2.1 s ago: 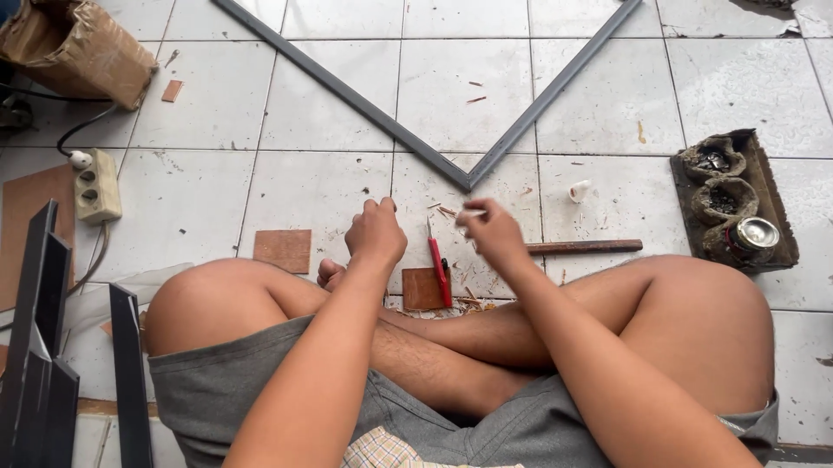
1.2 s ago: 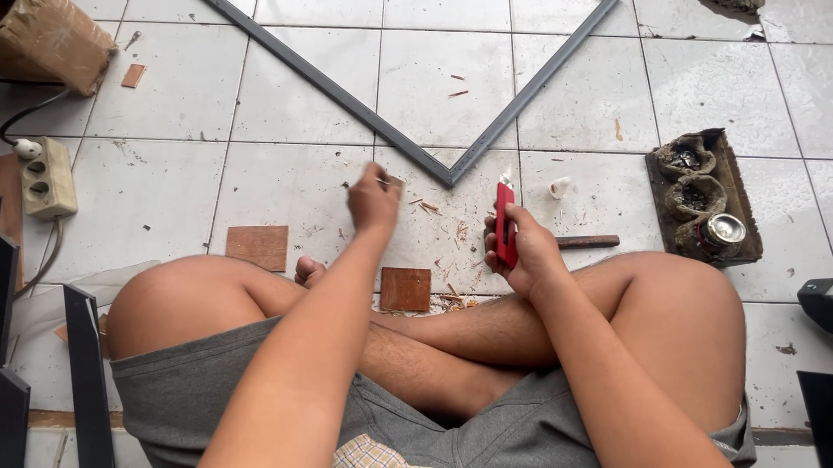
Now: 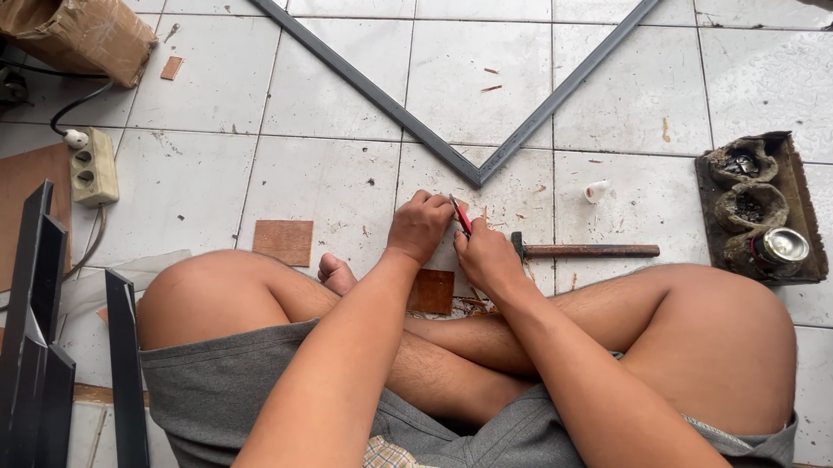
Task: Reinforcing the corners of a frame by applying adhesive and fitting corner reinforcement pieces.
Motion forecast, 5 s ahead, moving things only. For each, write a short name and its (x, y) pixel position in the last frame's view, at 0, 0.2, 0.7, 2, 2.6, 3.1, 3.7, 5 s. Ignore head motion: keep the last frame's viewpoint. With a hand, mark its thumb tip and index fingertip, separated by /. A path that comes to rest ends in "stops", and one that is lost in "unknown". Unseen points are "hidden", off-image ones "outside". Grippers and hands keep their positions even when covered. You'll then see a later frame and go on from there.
red utility knife: (463, 220) (463, 216) (464, 218) (483, 222) (461, 213) (458, 210) (459, 211) (488, 218)
small plywood corner piece: (458, 207) (458, 206) (459, 206) (453, 203) (454, 201) (453, 198) (454, 201) (461, 241)
left hand: (446, 208)/(446, 214) (445, 209)/(446, 214) (440, 207)/(442, 216) (439, 206)/(448, 193) (443, 203)/(439, 210) (443, 201)/(438, 209) (444, 204)/(439, 210) (458, 240)/(461, 237)
right hand: (461, 236)/(474, 237) (462, 234)/(473, 237) (463, 235)/(475, 239) (479, 239)/(481, 241) (460, 232)/(470, 233) (459, 228)/(468, 228) (457, 229)/(469, 234) (474, 242)/(478, 229)

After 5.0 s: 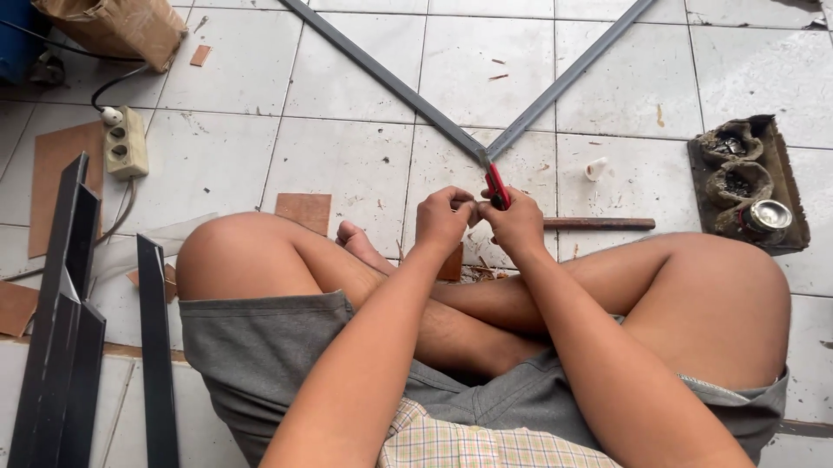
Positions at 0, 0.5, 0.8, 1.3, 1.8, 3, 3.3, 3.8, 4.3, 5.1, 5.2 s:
red utility knife: (496, 185) (495, 186) (505, 182) (507, 181) (494, 184) (466, 221) (465, 220) (463, 219) (470, 221) (508, 189) (512, 190)
small plywood corner piece: (471, 207) (470, 214) (464, 202) (451, 193) (463, 196) (439, 206) (440, 202) (441, 202) (440, 205) (480, 205) (481, 206)
left hand: (468, 206)/(471, 204) (468, 213)/(470, 208) (452, 193)/(456, 191) (454, 195)/(444, 187) (466, 192)/(461, 194) (429, 198)/(434, 207) (427, 198)/(431, 206) (430, 200)/(434, 206) (427, 200)/(429, 206) (480, 207)/(485, 218) (476, 206)/(481, 217)
right hand: (483, 207)/(487, 196) (485, 214)/(488, 208) (475, 204)/(490, 196) (472, 191)/(491, 196) (469, 204)/(479, 200) (466, 224)/(479, 240) (463, 223)/(478, 242) (461, 220)/(474, 240) (469, 224)/(483, 242) (488, 195)/(489, 215) (490, 196)/(488, 215)

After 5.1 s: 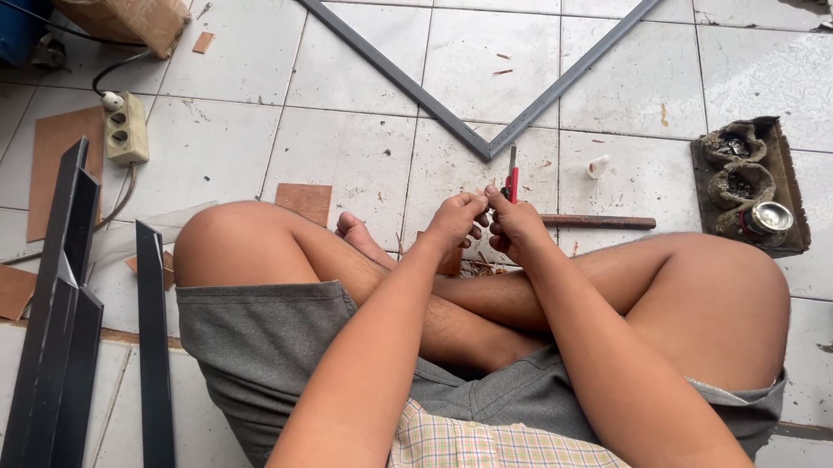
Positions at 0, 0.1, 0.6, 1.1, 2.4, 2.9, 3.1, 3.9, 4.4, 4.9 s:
red utility knife: (512, 183) (515, 184) (476, 212) (471, 217) (470, 217) (468, 218) (467, 217) (470, 216) (469, 215) (474, 200)
small plywood corner piece: (483, 199) (484, 199) (443, 199) (446, 198) (446, 198) (446, 199) (446, 200) (450, 200) (449, 201) (419, 189)
left hand: (483, 201)/(487, 212) (478, 199)/(483, 211) (433, 200)/(438, 206) (432, 195)/(439, 203) (433, 196)/(438, 201) (435, 196)/(439, 201) (436, 197)/(441, 202) (438, 199)/(444, 204) (438, 200)/(444, 205) (420, 202)/(428, 206)
right hand: (491, 188)/(491, 209) (493, 190)/(491, 209) (468, 221)/(479, 227) (473, 231)/(480, 231) (471, 230)/(480, 232) (471, 233)/(483, 235) (470, 231)/(481, 233) (473, 230)/(485, 233) (472, 230)/(483, 233) (474, 223)/(481, 210)

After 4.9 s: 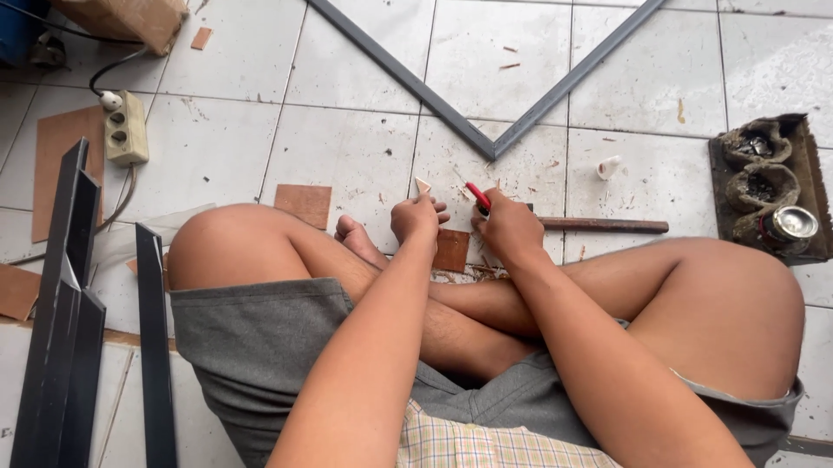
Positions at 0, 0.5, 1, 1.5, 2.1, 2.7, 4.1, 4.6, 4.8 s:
red utility knife: (478, 196) (478, 192) (481, 200) (477, 215) (475, 215) (473, 215) (518, 174) (490, 190) (473, 211)
small plywood corner piece: (471, 207) (465, 209) (447, 192) (448, 191) (447, 191) (448, 194) (465, 187) (454, 192) (440, 195)
left hand: (422, 199)/(430, 202) (460, 193)/(465, 220) (440, 193)/(448, 202) (438, 196)/(447, 205) (438, 196)/(443, 200) (441, 199)/(442, 202) (474, 189)/(465, 191) (446, 192)/(447, 198) (436, 196)/(445, 203)
right hand: (478, 220)/(485, 207) (466, 213)/(477, 210) (473, 215)/(480, 209) (473, 220)/(484, 225) (473, 220)/(486, 228) (471, 220)/(486, 229) (490, 178)/(496, 192) (470, 198)/(476, 213) (468, 213)/(474, 230)

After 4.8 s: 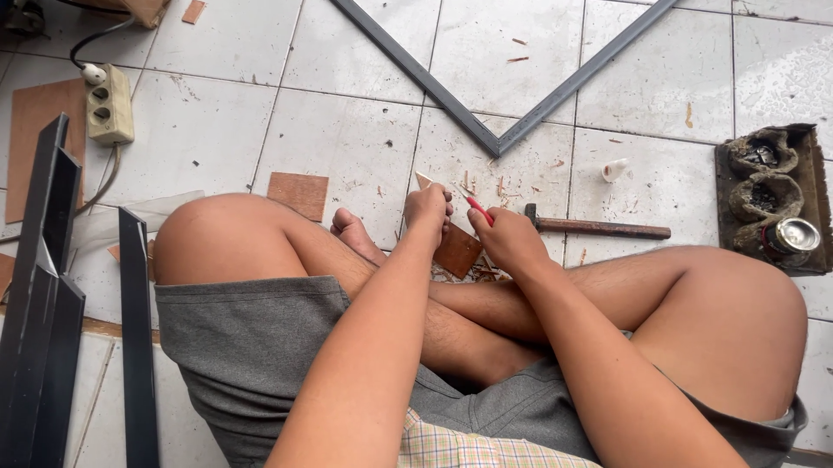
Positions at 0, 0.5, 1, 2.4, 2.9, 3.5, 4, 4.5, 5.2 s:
red utility knife: (479, 211) (477, 219) (475, 217) (469, 213) (509, 255) stops
gray picture frame: (497, 149) (497, 149) (497, 149) (497, 149) (497, 149) (509, 144) (519, 165) stops
small plywood corner piece: (446, 192) (448, 196) (448, 195) (449, 192) (474, 177) (540, 161) (529, 163) (519, 165) (525, 163)
left hand: (441, 193)/(450, 200) (439, 195)/(447, 205) (440, 193)/(444, 204) (441, 193)/(441, 202) (468, 170)/(467, 189) (505, 174)/(507, 137) (511, 194)/(509, 183) (491, 184)/(494, 174) (515, 209)/(520, 170)
right hand: (475, 213)/(480, 230) (474, 222)/(486, 238) (471, 219)/(485, 242) (463, 217)/(480, 239) (504, 179)/(503, 184) (536, 167)/(541, 168) (529, 167)/(527, 176) (521, 169)/(516, 183) (661, 178)/(680, 171)

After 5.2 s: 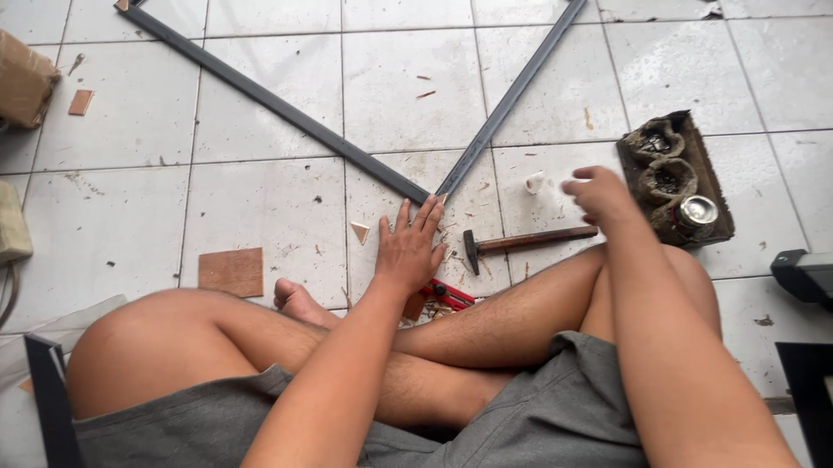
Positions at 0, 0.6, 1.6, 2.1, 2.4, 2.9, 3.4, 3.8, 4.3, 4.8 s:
small white glue bottle: (534, 183) (507, 175) (462, 192) (458, 202) (454, 211) (454, 213) (455, 215) (453, 210) (447, 214) (445, 212)
small plywood corner piece: (441, 199) (435, 201) (433, 199) (420, 197) (409, 192) (409, 192) (408, 192) (409, 192) (411, 192) (416, 195)
left hand: (442, 244)/(438, 206) (444, 249)/(433, 206) (442, 250)/(431, 204) (436, 238)/(416, 198) (429, 236)/(405, 197) (429, 236)/(405, 197) (430, 236)/(405, 197) (428, 232)/(406, 196) (409, 203)/(406, 199) (415, 204)/(409, 184)
right hand: (564, 187)/(579, 178) (494, 179)/(492, 172) (452, 194)/(446, 190) (451, 214)/(458, 208) (448, 221)/(456, 216) (445, 219)/(456, 217) (449, 222)/(460, 219) (447, 216)/(458, 215) (440, 221)/(454, 221) (437, 218)/(450, 221)

